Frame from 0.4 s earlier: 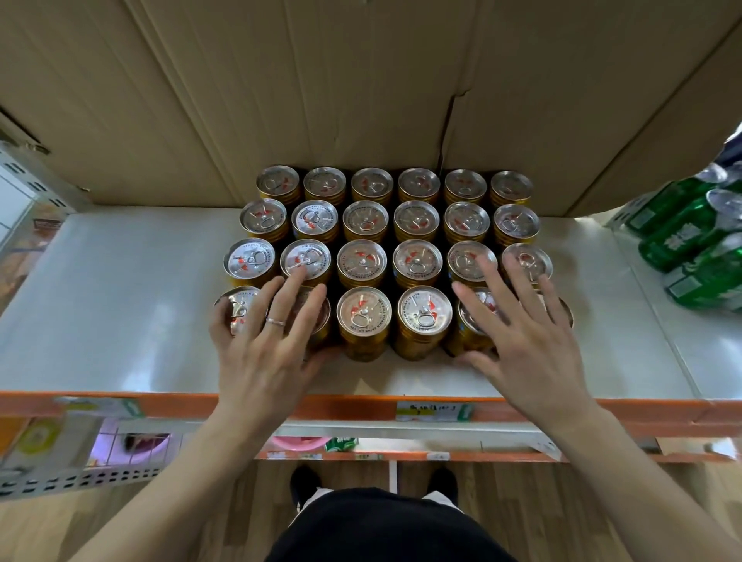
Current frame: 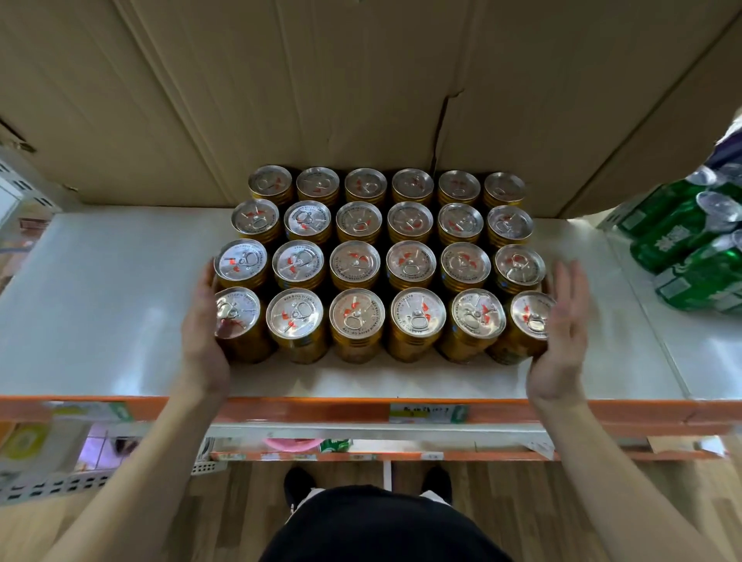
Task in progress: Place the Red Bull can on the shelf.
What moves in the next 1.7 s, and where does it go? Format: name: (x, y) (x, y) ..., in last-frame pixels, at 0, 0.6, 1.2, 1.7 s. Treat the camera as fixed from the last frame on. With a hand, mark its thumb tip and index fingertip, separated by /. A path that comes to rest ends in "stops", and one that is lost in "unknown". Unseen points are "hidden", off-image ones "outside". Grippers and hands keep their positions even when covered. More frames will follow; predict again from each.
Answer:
left hand: (210, 282)/(225, 259) (217, 202)/(258, 202) (375, 322)/(336, 242) (463, 357)/(436, 283)
right hand: (552, 292)/(560, 269) (544, 211)/(511, 200) (524, 345)/(541, 252) (505, 353)/(519, 267)

